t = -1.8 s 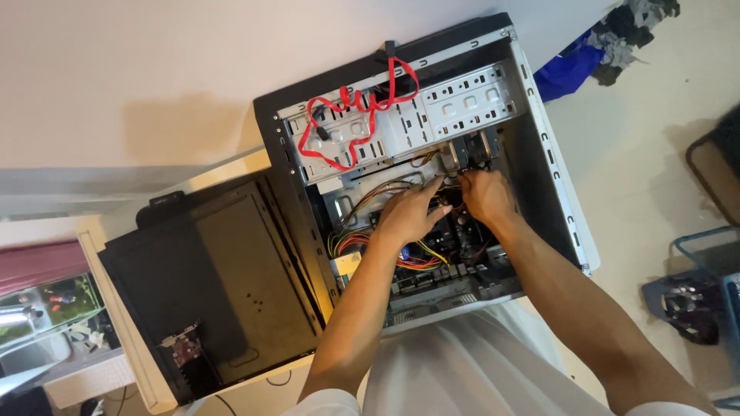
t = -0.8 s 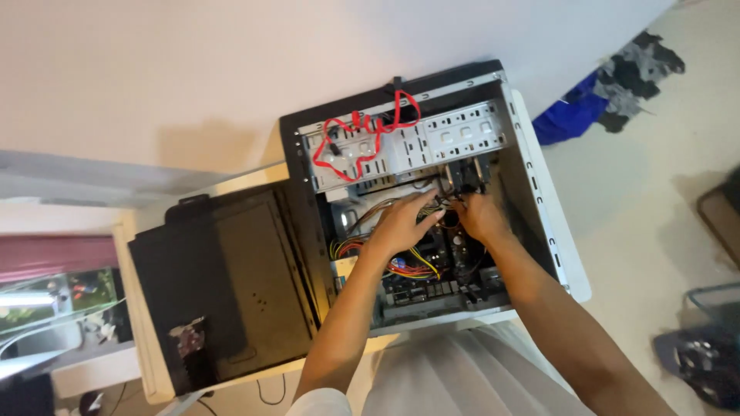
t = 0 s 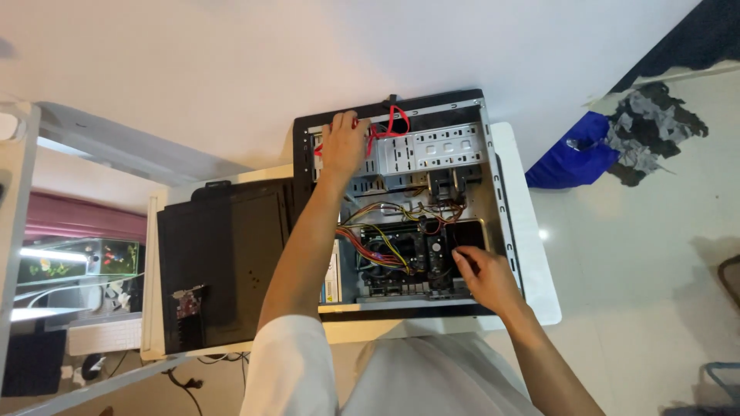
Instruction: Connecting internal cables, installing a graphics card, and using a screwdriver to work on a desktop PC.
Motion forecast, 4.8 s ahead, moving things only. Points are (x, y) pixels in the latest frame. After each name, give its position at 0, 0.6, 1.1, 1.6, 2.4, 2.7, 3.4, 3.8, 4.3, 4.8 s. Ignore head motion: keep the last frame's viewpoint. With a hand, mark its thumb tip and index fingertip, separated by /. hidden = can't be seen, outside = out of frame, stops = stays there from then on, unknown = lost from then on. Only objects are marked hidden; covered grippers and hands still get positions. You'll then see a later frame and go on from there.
coiled red SATA cable: (370, 132) (334, 108) (413, 262) (415, 295) (401, 271) (412, 273) (430, 259) (440, 251) stops
left hand: (362, 138)/(367, 125) (327, 121)/(331, 119) (378, 271)/(391, 265) (389, 299)/(383, 261) (373, 287)/(379, 272) (390, 300)/(393, 291) (396, 294)/(400, 283) (398, 301)/(401, 285) stops
right hand: (456, 256)/(455, 249) (457, 252)/(456, 245) (441, 243)/(428, 246) (424, 260)/(425, 254) (437, 248)/(441, 248) (446, 231)/(450, 227) (454, 217)/(458, 211) (450, 210)/(451, 213) stops

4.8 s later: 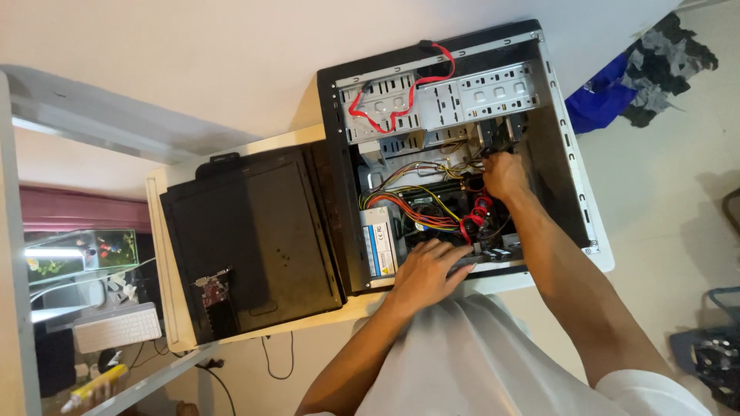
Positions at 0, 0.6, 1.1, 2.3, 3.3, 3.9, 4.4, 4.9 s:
coiled red SATA cable: (479, 210) (477, 211) (473, 209) (470, 208) (498, 197) (486, 187) stops
bundle of multicolored power wires: (429, 166) (429, 166) (429, 166) (429, 166) (454, 162) (450, 171) stops
left hand: (469, 267)/(471, 249) (465, 261)/(464, 241) (450, 251)/(451, 242) (443, 238)/(449, 229) (465, 178)/(461, 170) (449, 185)/(458, 175) (445, 181)/(458, 170) (448, 187)/(463, 185)
right hand: (486, 165)/(487, 170) (484, 163)/(488, 173) (484, 164)/(488, 176) (472, 174)/(487, 173) (510, 193)/(508, 196) (488, 194)/(486, 196) (485, 198)/(484, 198) (485, 174)/(484, 177)

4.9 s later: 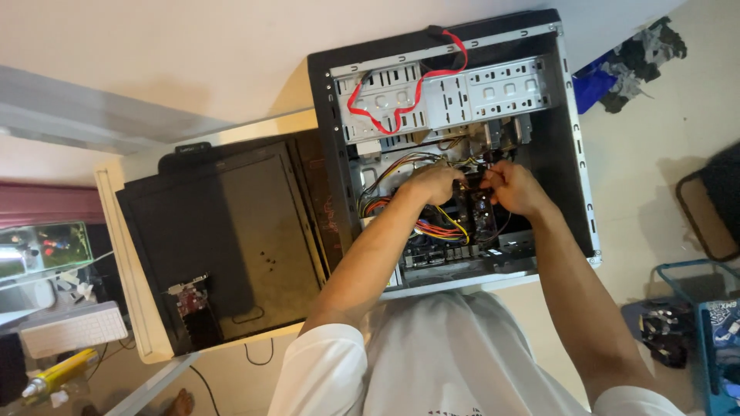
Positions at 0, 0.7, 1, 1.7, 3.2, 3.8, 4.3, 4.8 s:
wavy red SATA cable: (408, 109) (408, 109) (408, 109) (408, 109) (408, 109) (414, 83) (462, 134) (494, 201)
bundle of multicolored power wires: (446, 163) (448, 148) (446, 144) (445, 150) (445, 150) (480, 175) stops
left hand: (447, 186)/(462, 183) (456, 172)/(459, 167) (450, 186)/(452, 160) (441, 182)/(453, 167) (443, 175)/(446, 160) (421, 122)/(408, 95) (448, 151)/(453, 148) (468, 155)/(428, 125)
right hand: (490, 176)/(487, 178) (493, 168)/(483, 173) (503, 166)/(497, 175) (473, 174)/(474, 175) (452, 188)/(452, 182) (456, 197)/(454, 190) (552, 128)/(521, 123) (562, 195)/(550, 181)

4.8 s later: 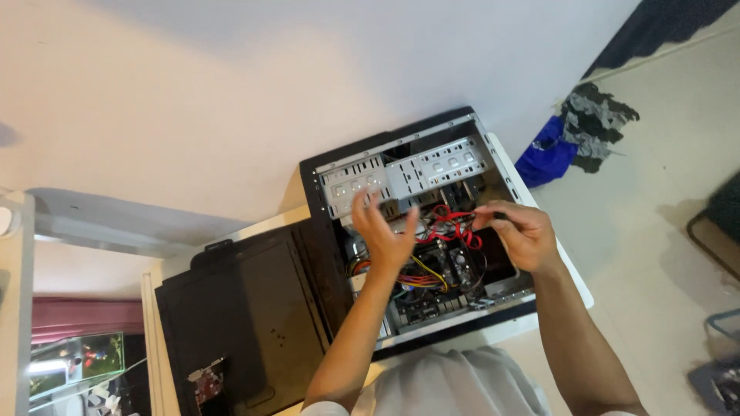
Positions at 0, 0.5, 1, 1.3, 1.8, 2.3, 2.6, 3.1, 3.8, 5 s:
wavy red SATA cable: (439, 235) (447, 243) (441, 265) (444, 270) (447, 271) (446, 273) (445, 274) (442, 268) (434, 252) (451, 236)
left hand: (417, 206)/(383, 189) (420, 224)/(420, 226) (422, 231)/(422, 233) (433, 237)/(431, 235) (434, 238)/(429, 240) (431, 240)/(426, 239) (433, 241)/(428, 243) (431, 236)/(426, 233) (422, 227)/(422, 221) (418, 224)/(417, 225)
right hand: (486, 220)/(477, 212) (529, 176)/(516, 171) (481, 226)/(484, 230) (483, 225)/(488, 227) (479, 221)/(483, 228) (479, 235)/(485, 242) (477, 232)/(490, 224) (476, 217)/(483, 223) (480, 228)/(483, 229) (474, 225)/(480, 210)

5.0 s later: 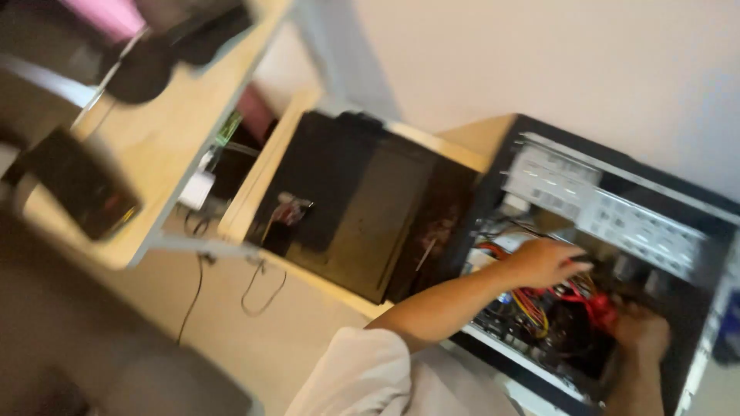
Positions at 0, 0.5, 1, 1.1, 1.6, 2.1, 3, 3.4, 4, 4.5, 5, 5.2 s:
wavy red SATA cable: (570, 295) (577, 295) (579, 308) (565, 306) (554, 290) (555, 287) (568, 260) (574, 257) (595, 248) (601, 243) (613, 298) (616, 297)
left hand: (588, 269)/(580, 266) (583, 264)/(585, 258) (593, 275)/(581, 271) (582, 274)/(581, 262) (573, 240)/(574, 233) (577, 244)/(578, 235) (603, 241)/(578, 230) (609, 238)/(588, 241) (604, 229)/(606, 222) (617, 224)/(592, 235) (617, 235)/(619, 240) (620, 227)/(620, 241)
right hand: (596, 306)/(612, 299) (640, 310)/(646, 332) (638, 324)/(646, 338) (627, 329)/(633, 334) (625, 320)/(623, 325) (628, 316)/(633, 326) (593, 258)/(596, 251) (569, 268)/(585, 257) (595, 266)/(596, 245) (598, 259)/(598, 249) (596, 252)/(607, 258) (606, 256)/(608, 253)

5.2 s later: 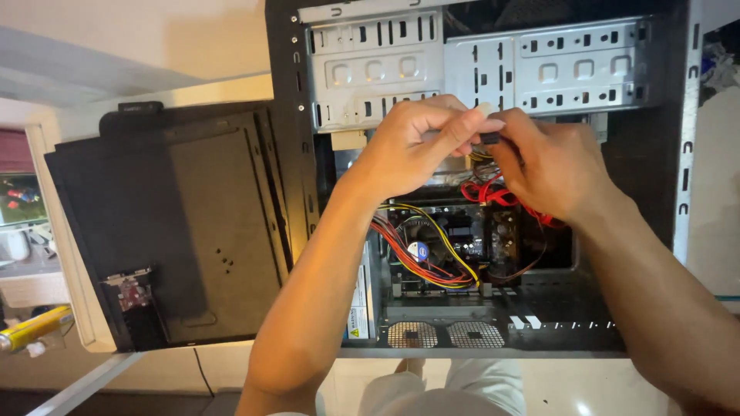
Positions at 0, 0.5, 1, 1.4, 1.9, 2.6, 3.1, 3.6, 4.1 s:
wavy red SATA cable: (535, 214) (529, 155) (510, 205) (521, 220) (519, 228) (488, 237) (490, 237) (487, 233) (481, 230)
bundle of multicolored power wires: (469, 157) (469, 157) (469, 157) (469, 157) (430, 144) (425, 141) stops
left hand: (480, 121)/(501, 130) (485, 134)/(489, 131) (496, 155)/(492, 140) (482, 163)/(478, 158) (478, 196)/(472, 185) (456, 211)/(457, 214) (459, 220)/(454, 216) (455, 218)/(454, 214) (432, 184)/(439, 182)
right hand: (504, 138)/(505, 133) (504, 141)/(504, 130) (517, 150)/(515, 150) (508, 176)/(503, 159) (515, 183)/(508, 178) (496, 199)/(494, 200) (501, 203)/(496, 195) (485, 195)/(487, 191) (476, 188)/(483, 185)

